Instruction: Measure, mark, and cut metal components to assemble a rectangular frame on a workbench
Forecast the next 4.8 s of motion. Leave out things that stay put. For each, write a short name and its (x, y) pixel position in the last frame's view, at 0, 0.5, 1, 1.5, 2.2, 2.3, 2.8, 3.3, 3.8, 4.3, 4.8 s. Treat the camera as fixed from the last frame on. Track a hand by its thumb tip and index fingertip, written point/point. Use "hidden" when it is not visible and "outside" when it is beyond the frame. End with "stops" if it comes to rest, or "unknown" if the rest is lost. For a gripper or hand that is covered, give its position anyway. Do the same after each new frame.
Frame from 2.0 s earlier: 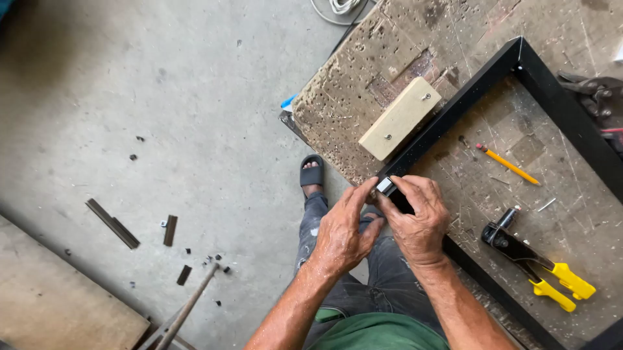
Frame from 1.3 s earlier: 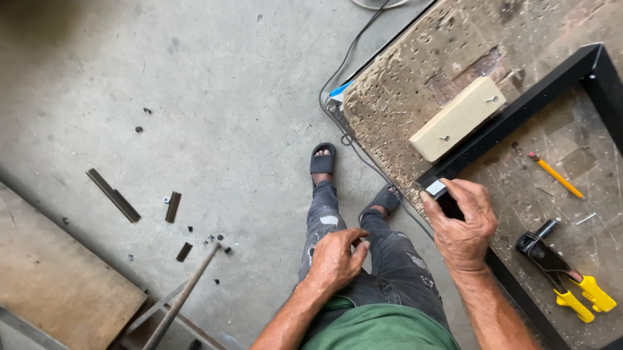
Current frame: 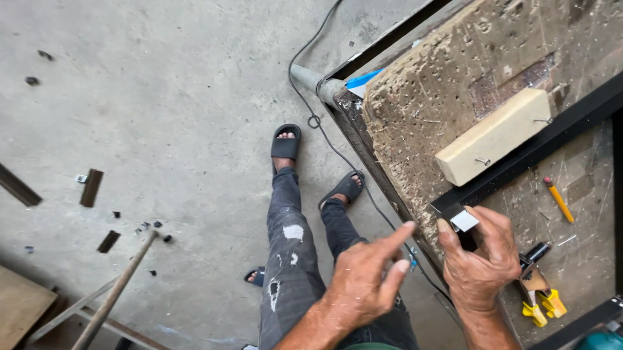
black rectangular metal frame: (565, 219) (565, 219) (565, 219) (565, 219) (565, 219) (565, 219) (565, 219) (565, 219) (565, 219) (565, 219) (546, 259)
short square metal tube piece: (464, 225) (464, 225) outside outside outside outside outside outside outside outside hidden
left hand: (405, 263)/(410, 224) (420, 228)/(435, 183) (377, 289)/(369, 262) (486, 235)/(486, 221) (527, 242)/(532, 234) (563, 268)/(511, 259) outside/(517, 348) (476, 308)/(525, 299) (502, 306)/(523, 300) (465, 266)/(449, 234) (495, 239)/(480, 229)
right hand: (443, 223)/(467, 211) (446, 221)/(466, 211) outside outside/(483, 337) outside outside outside outside outside/(505, 348) outside/(506, 344) (517, 308)/(474, 309)

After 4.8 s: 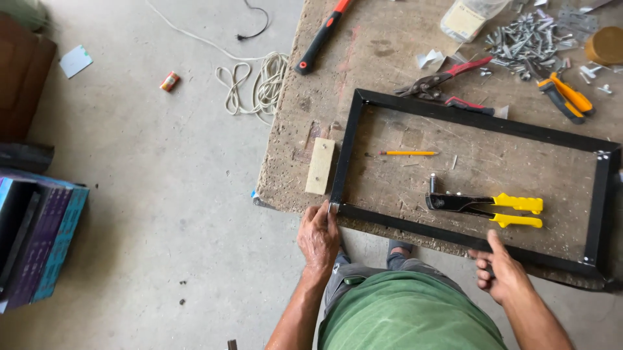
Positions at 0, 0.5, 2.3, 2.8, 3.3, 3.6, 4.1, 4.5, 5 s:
black rectangular metal frame: (477, 182) (453, 188) outside outside (571, 130) (527, 224) (445, 201) (426, 206) (443, 203)
yellow-handled rivet gun: (484, 206) (484, 206) (484, 206) (484, 206) (484, 206) (484, 206) (484, 206) (479, 207) outside
left hand: (332, 207)/(333, 207) (339, 224)/(326, 210) outside (529, 85)/(480, 16) (409, 132)/(404, 139) (361, 222)/(372, 236) (307, 236)/(318, 246) (308, 223)/(317, 235) (332, 223)/(340, 228)
right hand: (492, 229)/(470, 255) (485, 242)/(484, 258) unknown

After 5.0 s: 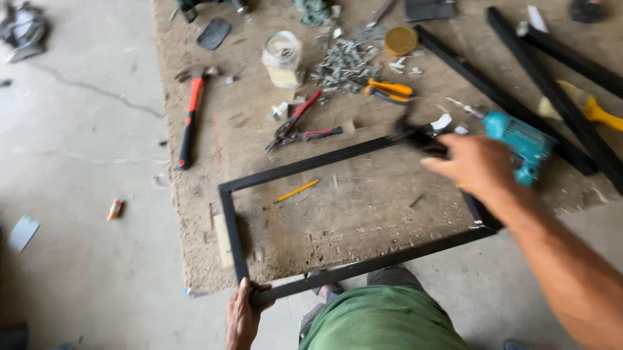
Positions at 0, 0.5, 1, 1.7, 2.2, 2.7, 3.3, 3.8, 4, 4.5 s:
black rectangular metal frame: (355, 214) (361, 203) (345, 206) (350, 202) (364, 195) (372, 194) (368, 213) stops
short square metal tube piece: hidden hidden hidden hidden (476, 196) (354, 239) (295, 196) (230, 171) stops
yellow-handled rivet gun: (443, 154) (497, 186) (483, 167) (477, 167) (480, 163) (480, 163) (480, 163) hidden hidden hidden
left hand: (254, 285)/(264, 285) (246, 266)/(258, 279) (244, 258)/(239, 274) (252, 256)/(245, 276) (254, 260)/(242, 276) (251, 266)/(243, 280) (225, 245)/(220, 252) (230, 189)/(213, 167) (226, 188)/(212, 172) (214, 181)/(206, 169)
right hand: (427, 164)/(443, 147) (477, 177)/(496, 175) (464, 155)/(485, 148) (475, 149)/(495, 144) (469, 198)/(471, 184) (349, 248)/(353, 232) (294, 204)/(293, 188) (231, 177)/(227, 163) stops

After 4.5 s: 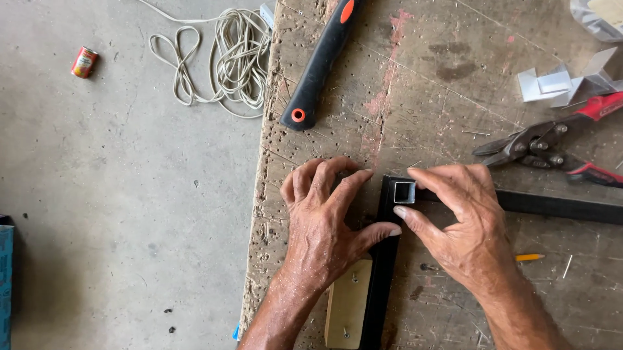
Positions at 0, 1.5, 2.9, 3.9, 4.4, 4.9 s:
left hand: (402, 229)/(371, 174) (410, 224)/(384, 186) (404, 232)/(392, 195) (399, 200)/(402, 173) (402, 186)/(406, 165) (403, 186)/(401, 165)
right hand: (400, 208)/(410, 173) (413, 201)/(411, 176) (409, 203)/(412, 180) (411, 202)/(410, 175) (411, 201)/(413, 173) (403, 208)/(417, 181)

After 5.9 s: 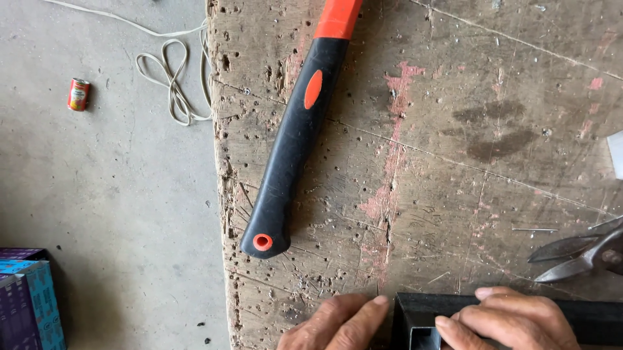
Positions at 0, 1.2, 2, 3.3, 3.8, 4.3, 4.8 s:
short square metal tube piece: (424, 338) outside (425, 337) (440, 314) (436, 322) (425, 345) (425, 344)
yellow pencil with pink eraser: outside outside (491, 337) (515, 339) (503, 347) (487, 342) (482, 340)
left hand: (388, 332)/(389, 298) outside/(409, 322) outside/(412, 336) outside outside outside/(417, 344) outside/(422, 340)
right hand: (445, 330)/(439, 315) outside (434, 344)/(441, 300) (446, 334)/(455, 297) (439, 344)/(445, 306) (436, 347)/(440, 311) (436, 347)/(436, 310)

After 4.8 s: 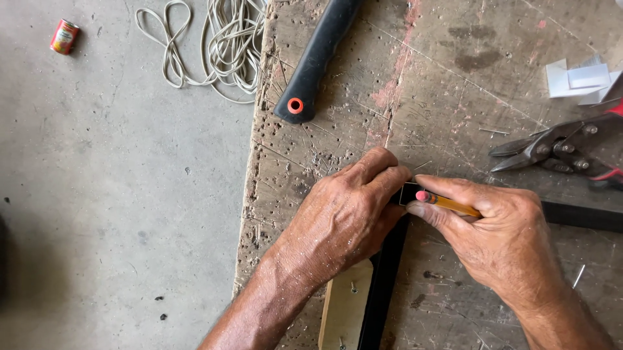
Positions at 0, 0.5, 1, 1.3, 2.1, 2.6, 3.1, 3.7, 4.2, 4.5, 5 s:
yellow pencil with pink eraser: (450, 204) (448, 204) (518, 159) (544, 190) (497, 239) (500, 220) (497, 227) (497, 209) (493, 222) (466, 254) (464, 247)
right hand: (416, 208)/(418, 179) (414, 210)/(419, 179) (512, 204)/(478, 187) (504, 220)/(502, 200) (448, 220)/(443, 212) (448, 215)/(444, 203) (447, 215)/(440, 205) (448, 210)/(440, 199) (442, 214)/(438, 196) (441, 228)/(430, 210) (439, 225)/(431, 205)

